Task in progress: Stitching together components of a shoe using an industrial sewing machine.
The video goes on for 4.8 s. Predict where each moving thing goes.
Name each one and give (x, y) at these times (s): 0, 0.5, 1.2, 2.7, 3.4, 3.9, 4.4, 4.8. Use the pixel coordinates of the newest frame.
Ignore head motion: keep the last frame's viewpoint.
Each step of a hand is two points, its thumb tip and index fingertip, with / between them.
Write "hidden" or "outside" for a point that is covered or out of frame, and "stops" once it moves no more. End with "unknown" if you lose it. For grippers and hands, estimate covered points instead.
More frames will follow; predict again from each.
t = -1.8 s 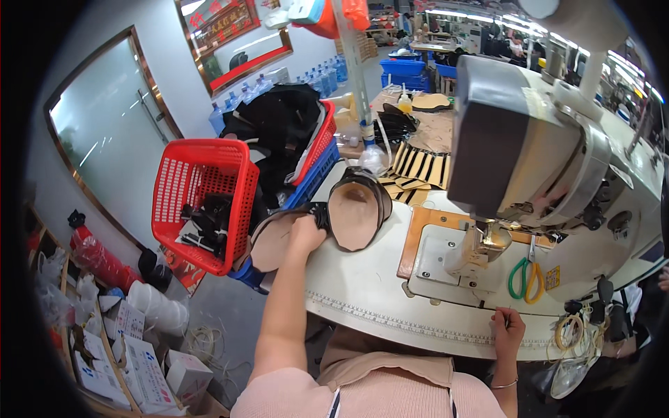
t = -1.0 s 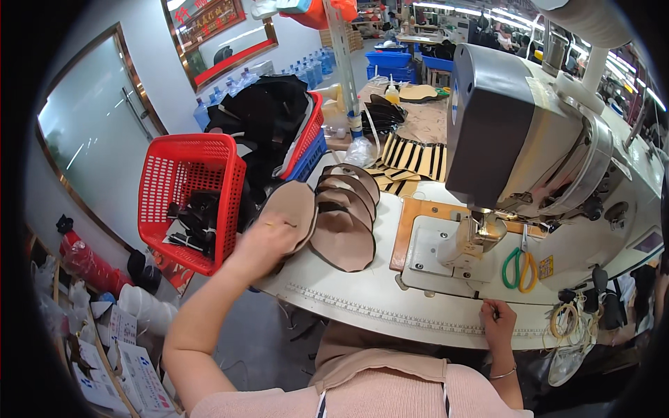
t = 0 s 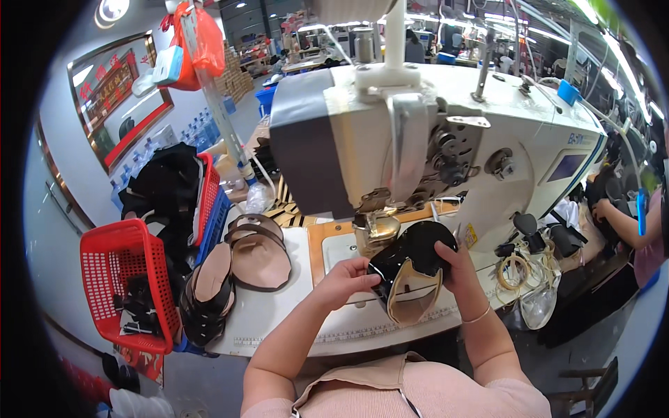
black patent shoe upper with tan lining: (412, 272) (402, 254) (379, 249) (380, 251) (373, 257) (372, 250) stops
small metal thread snips: hidden hidden hidden (437, 245) (403, 296) (403, 282) (402, 265) (403, 259)
left hand: (378, 280)/(381, 273) (377, 254)/(379, 248) (362, 232)/(355, 225) (363, 242)/(358, 232) (375, 275)/(368, 256) (372, 258)/(365, 243) (364, 241)/(361, 231) (360, 234)/(361, 229)
right hand: (435, 247)/(431, 233) (431, 211)/(432, 207) (394, 229)/(395, 223) (415, 231)/(420, 222) (385, 287)/(394, 282) (387, 275)/(393, 268) (382, 263)/(384, 262) (383, 259)/(384, 257)

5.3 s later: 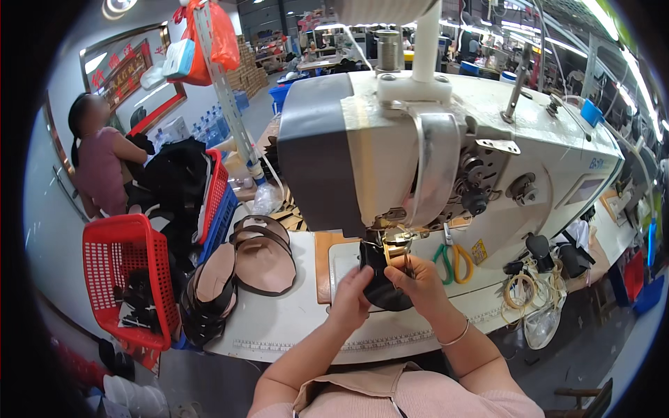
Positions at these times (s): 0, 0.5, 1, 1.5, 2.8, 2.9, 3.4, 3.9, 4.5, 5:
black patent shoe upper with tan lining: (384, 278) (374, 273) (374, 273) (388, 284) (389, 279) (388, 278) (388, 274) (381, 273) (362, 269) (362, 265)
small metal thread snips: (409, 272) (401, 286) (402, 280) (432, 266) (430, 249) (430, 247) (437, 247) (411, 261) (404, 275) (396, 275)
left hand: (359, 257)/(364, 261) (369, 261)/(366, 254) (368, 253)/(366, 247) (382, 289)/(379, 274) (368, 259)/(362, 254) (367, 254)/(361, 248) (375, 262)/(363, 245) (371, 254)/(366, 235) (352, 263)/(343, 239) (349, 252)/(341, 229)
right hand: (384, 272)/(384, 274) (385, 280)/(392, 273) (382, 272)/(396, 268) (409, 264)/(409, 258) (403, 256)/(414, 251) (403, 252)/(417, 248) (411, 249)/(413, 238) (402, 252)/(399, 240) (397, 262)/(394, 255) (399, 261)/(392, 250)

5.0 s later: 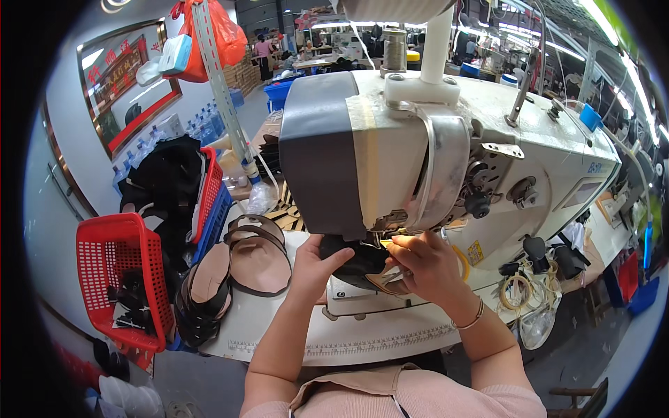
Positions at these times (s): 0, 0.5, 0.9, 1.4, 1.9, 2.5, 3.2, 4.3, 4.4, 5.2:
black patent shoe upper with tan lining: (364, 264) (367, 266) (378, 271) (387, 270) (388, 269) (390, 265) (392, 261) (352, 265) (351, 266) (358, 265)
small metal thread snips: (397, 275) (394, 277) (403, 281) (415, 266) (425, 268) (428, 260) hidden (396, 293) (395, 294) (401, 298)
left hand: (351, 251)/(343, 229) (349, 246)/(343, 228) (369, 273)/(367, 252) (369, 262)/(375, 254) (366, 265)/(374, 257) (362, 259)/(368, 254) (367, 264)/(370, 255) (345, 261)/(347, 243) (344, 262)/(345, 243) (344, 254)/(339, 237)
right hand: (400, 261)/(393, 250) (396, 262)/(392, 251) (397, 269)/(396, 255) (404, 262)/(431, 231) (410, 266)/(429, 246) (411, 258)/(433, 240) (415, 243)/(428, 229) (389, 274)/(388, 261) (385, 276)/(384, 261) (390, 284)/(393, 264)

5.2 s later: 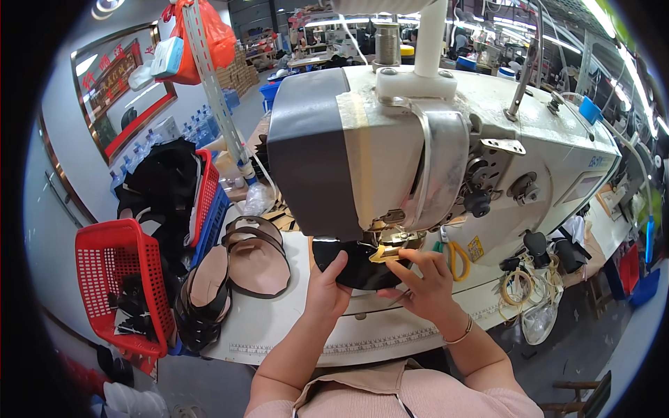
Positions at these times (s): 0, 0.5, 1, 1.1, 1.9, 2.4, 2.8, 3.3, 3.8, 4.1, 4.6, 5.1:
black patent shoe upper with tan lining: (359, 264) (367, 262) (369, 263) (371, 263) (365, 266) (362, 260) (364, 256) (370, 256) (373, 253) (378, 261) (378, 266) (384, 264)
small metal thread snips: (402, 297) (413, 285) (426, 263) (429, 259) (430, 266) (407, 275) (401, 282) (417, 271) (414, 269) (404, 288) (397, 297) (427, 277)
left hand: (344, 254)/(339, 236) (347, 259)/(343, 244) (354, 267)/(347, 249) (355, 270)/(349, 250) (368, 283)/(354, 261) (358, 268)/(351, 248) (349, 259)/(349, 242) (362, 257)/(356, 244) (361, 251)/(356, 240) (371, 257)/(362, 241) (361, 250)/(357, 238) (378, 275)/(369, 262)
right hand: (391, 283)/(393, 263) (419, 272)/(411, 255) (425, 249)/(422, 243) (425, 246)/(423, 238) (423, 257)/(403, 248) (410, 258)/(396, 246) (409, 265)/(397, 249) (407, 268)/(405, 243) (407, 260)/(404, 239) (404, 274)/(400, 252) (395, 282)/(395, 260) (415, 273)/(411, 253)

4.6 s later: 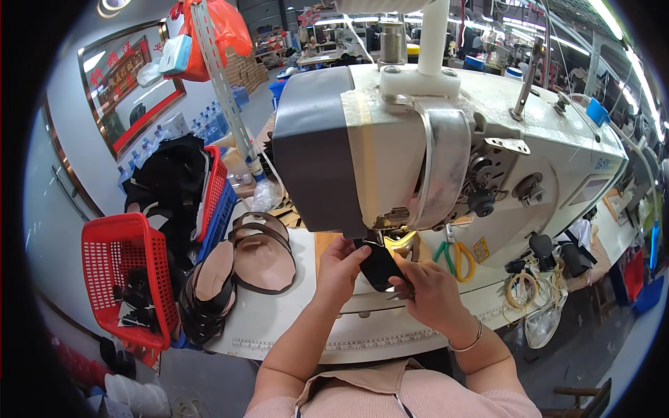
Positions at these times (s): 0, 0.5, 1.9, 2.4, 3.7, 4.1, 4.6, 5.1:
black patent shoe upper with tan lining: (383, 263) (388, 262) (385, 266) (383, 266) (379, 260) (385, 259) (405, 268) (203, 234)
small metal thread snips: (400, 295) (431, 276) (423, 279) (414, 281) (408, 267) (437, 251) (464, 244) (472, 295)
left hand: (366, 247)/(362, 236) (382, 273)/(374, 260) (370, 256)/(367, 247) (369, 249)/(367, 241) (372, 246)/(366, 232) (367, 253)/(361, 241) (404, 285)/(406, 279) (220, 284)/(219, 275)
right hand: (399, 280)/(400, 258) (419, 272)/(415, 251) (405, 274)/(415, 275) (394, 278)/(403, 280) (388, 264)/(393, 263) (426, 237)/(429, 242) (452, 233)/(456, 225) (464, 283)/(464, 280)

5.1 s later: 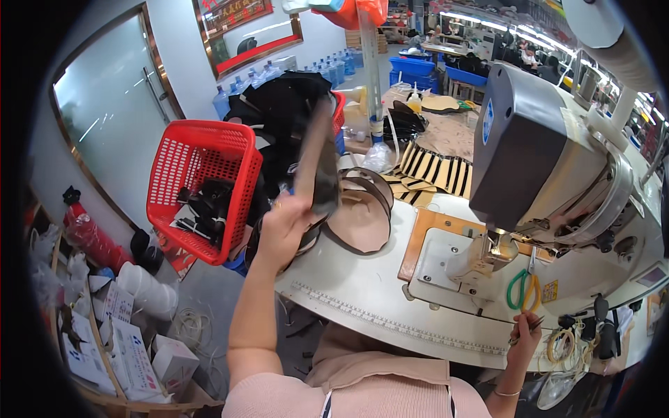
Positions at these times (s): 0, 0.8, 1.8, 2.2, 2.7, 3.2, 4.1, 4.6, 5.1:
black patent shoe upper with tan lining: (317, 167) (307, 216) stops
black patent shoe upper with tan lining: (359, 223) (361, 212) (408, 294) (439, 350) (489, 267) (482, 261) stops
small metal thread snips: (525, 329) (480, 344) (455, 304) (484, 335) hidden hidden (496, 268) (497, 267) (526, 277)
left hand: (314, 222)/(317, 213) (376, 194)/(356, 184) (353, 271)/(382, 270) (433, 314)/(435, 318) (479, 240)/(478, 239) (468, 227)/(468, 222) (468, 229)/(470, 219) (469, 226)/(470, 216) (472, 260)/(471, 248)
right hand: (524, 314)/(524, 311) (472, 339)/(476, 334) (431, 311)/(430, 297) (464, 346)/(465, 332) (539, 229)/(541, 224) (491, 242)/(495, 243) (502, 262)/(500, 237) (501, 263)/(498, 237) (518, 256)/(529, 253)

